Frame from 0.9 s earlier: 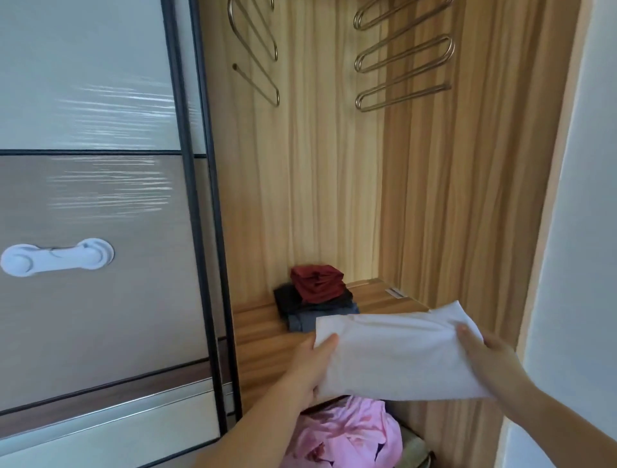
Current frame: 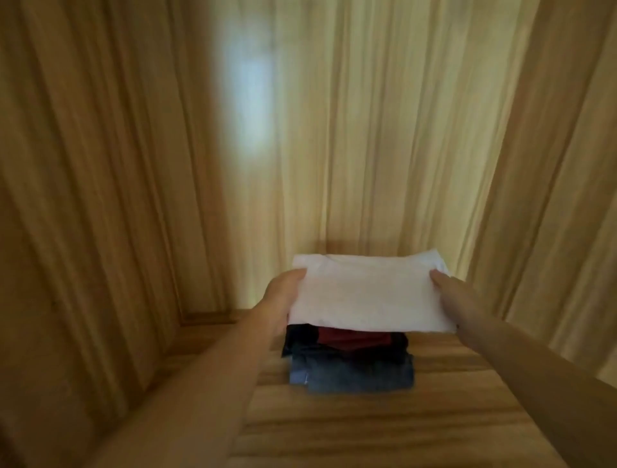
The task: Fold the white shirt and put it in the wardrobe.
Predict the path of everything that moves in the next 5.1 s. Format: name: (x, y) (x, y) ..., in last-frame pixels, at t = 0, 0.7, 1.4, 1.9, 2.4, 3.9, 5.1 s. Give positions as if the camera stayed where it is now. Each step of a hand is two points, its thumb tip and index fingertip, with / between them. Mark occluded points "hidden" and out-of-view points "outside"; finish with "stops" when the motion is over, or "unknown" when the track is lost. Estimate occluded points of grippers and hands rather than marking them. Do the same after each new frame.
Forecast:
folded white shirt: (369, 292) (348, 314) (353, 316) (350, 338) stops
left hand: (304, 272)/(308, 280) (302, 306)/(303, 311) (302, 312)/(299, 311) (334, 344)/(320, 306) outside/(295, 446) unknown
right hand: (434, 271)/(437, 279) (388, 296)/(394, 305) (403, 307)/(408, 315) (427, 341)/(439, 316) outside unknown

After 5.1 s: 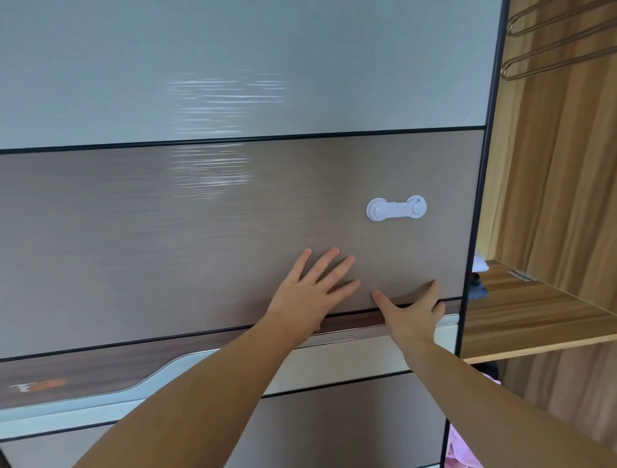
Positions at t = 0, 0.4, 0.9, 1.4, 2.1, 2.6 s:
sliding wardrobe door with white latch: (246, 241) (289, 239) (359, 232) (428, 221) (496, 213) (496, 216)
left hand: (320, 315)/(357, 271) (383, 311)/(422, 265) (453, 308)/(488, 262) (536, 284)/(559, 255) outside outside
right hand: (373, 291)/(432, 279) (435, 289)/(488, 275) (500, 278)/(544, 273) (569, 270)/(605, 271) outside outside

